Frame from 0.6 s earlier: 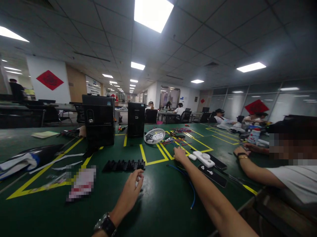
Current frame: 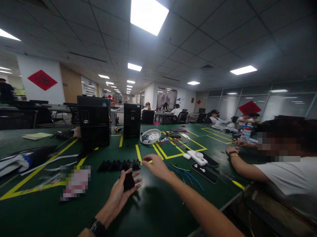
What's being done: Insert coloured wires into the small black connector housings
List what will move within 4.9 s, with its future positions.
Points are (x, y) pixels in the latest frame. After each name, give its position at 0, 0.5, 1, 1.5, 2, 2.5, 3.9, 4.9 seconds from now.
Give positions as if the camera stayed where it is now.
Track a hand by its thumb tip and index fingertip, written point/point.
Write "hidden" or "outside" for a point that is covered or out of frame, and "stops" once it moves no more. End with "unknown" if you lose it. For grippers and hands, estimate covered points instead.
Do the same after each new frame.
black connector housing: (129, 181) (125, 179) (120, 173) (116, 173) (116, 174) hidden (122, 174) (112, 172)
long blue wire: hidden hidden (149, 201) hidden hidden hidden (156, 179) (150, 178)
left hand: (128, 170)/(132, 168) (122, 167)/(130, 166) (112, 166)/(118, 163) (113, 165)/(122, 161) (114, 164)/(120, 161) unknown
right hand: (143, 164)/(143, 161) (171, 151)/(167, 151) (131, 163)/(132, 166) (122, 173)/(126, 184) (138, 160)/(144, 164) (142, 155)/(141, 169) (126, 171)/(129, 186) (126, 178)/(126, 188)

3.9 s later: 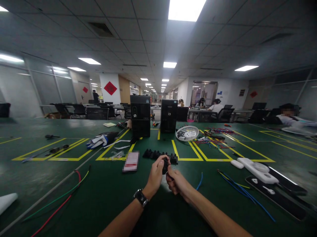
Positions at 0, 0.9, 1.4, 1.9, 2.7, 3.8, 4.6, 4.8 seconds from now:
black connector housing: (165, 166) (157, 162) (165, 175) (176, 167) (188, 160) (191, 158) (172, 166) (168, 163)
black connector housing: (156, 155) hidden hidden hidden (158, 156) (202, 153) stops
long blue wire: (200, 182) (192, 179) (87, 189) (93, 212) stops
short blue wire: (234, 187) (234, 187) (234, 187) (234, 187) (234, 187) (234, 187) (212, 160) (185, 173)
left hand: (164, 160)/(170, 159) (150, 152)/(154, 153) (166, 162)/(170, 164) (157, 159)/(160, 158) (162, 153)/(164, 147) (194, 157)/(192, 154) (182, 173)/(175, 163) (176, 170)/(170, 160)
right hand: (168, 164)/(171, 179) (168, 171)/(168, 181) (113, 127)/(101, 127) (154, 166)/(150, 153) (185, 164)/(185, 155) (240, 180)/(237, 172) (213, 159)/(211, 158) (181, 155)/(181, 154)

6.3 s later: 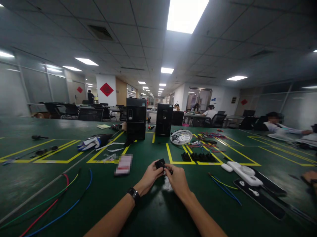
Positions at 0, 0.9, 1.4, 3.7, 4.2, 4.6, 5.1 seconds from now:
black connector housing: (160, 165) (159, 162) (156, 163) (142, 157) stops
black connector housing: (186, 157) (186, 157) (186, 157) (193, 157) (156, 168) stops
short blue wire: (167, 174) (165, 175) (162, 175) (87, 189) stops
green and yellow wire: (223, 184) (223, 184) (223, 184) (223, 184) (223, 184) (206, 181) (185, 177)
left hand: (164, 166)/(163, 160) (163, 164)/(162, 159) (160, 161)/(158, 155) (161, 165)/(162, 160) (154, 161)/(158, 163) (158, 162)/(161, 160) (156, 161)/(159, 159)
right hand: (166, 167)/(164, 164) (165, 170)/(159, 167) (162, 170)/(160, 168) (172, 155)/(174, 151) (156, 173)/(157, 161) (213, 176)/(212, 174) (219, 170)/(219, 171)

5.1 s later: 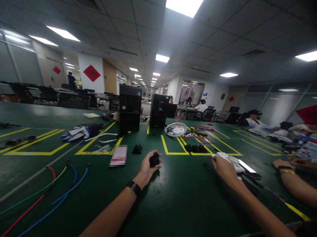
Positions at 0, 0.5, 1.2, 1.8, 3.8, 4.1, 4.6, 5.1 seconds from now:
black connector housing: (155, 160) (153, 159) (155, 161) (156, 159) (158, 157) (149, 150) (146, 149) (146, 149)
black connector housing: (189, 148) (189, 148) (189, 148) (189, 148) (189, 148) (189, 148) (189, 148) (166, 154)
green and yellow wire: (180, 167) (160, 164) (160, 163) (161, 162) (79, 185) stops
left hand: (153, 153)/(156, 151) (151, 152)/(153, 151) (154, 153)/(157, 153) (153, 151)/(157, 153) (151, 152)/(152, 150) (170, 169)/(176, 164) (147, 148)/(158, 149) (153, 151)/(156, 152)
right hand: (211, 160)/(211, 161) (157, 159)/(157, 161) (160, 160)/(156, 157) (160, 162)/(158, 161) (157, 164)/(154, 151) (148, 154)/(148, 144) (154, 150)/(153, 143) (158, 152)/(158, 147)

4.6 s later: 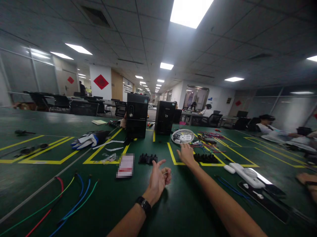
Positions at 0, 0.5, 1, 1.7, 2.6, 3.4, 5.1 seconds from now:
black connector housing: (197, 157) (176, 165) (164, 174) (161, 172) (165, 175) (161, 168) (167, 177)
blue wire: (238, 192) (238, 192) (214, 187) (172, 179) (176, 178) (165, 173) (54, 214)
left hand: (156, 160)/(167, 160) (161, 163)/(164, 163) (161, 167)/(170, 169) (157, 162)/(161, 164) (165, 164)/(167, 170) (155, 159)/(161, 163) (160, 164)/(160, 164)
right hand: (162, 161)/(161, 153) (167, 164)/(166, 159) (223, 178)/(220, 174) (169, 176)/(166, 173) (172, 177)/(165, 171) (172, 176)/(169, 180) (173, 184)/(169, 170)

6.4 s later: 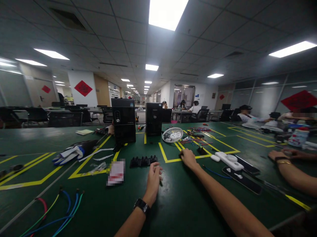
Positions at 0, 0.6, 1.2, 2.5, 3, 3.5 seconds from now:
black connector housing: (182, 154) (149, 171) (147, 171) (153, 174) (149, 170) (148, 165)
blue wire: (218, 174) (219, 175) (158, 170) (157, 173) (155, 174) (153, 167)
left hand: (159, 166)/(158, 164) (145, 165)/(149, 164) (143, 164)/(148, 160) (152, 165)/(157, 163) (146, 163)/(150, 160) (141, 161)/(142, 156)
right hand: (183, 155)/(180, 154) (189, 161)/(187, 159) (154, 166)/(155, 170) (154, 173)/(159, 175) (157, 173)/(158, 178) (153, 173)/(153, 181)

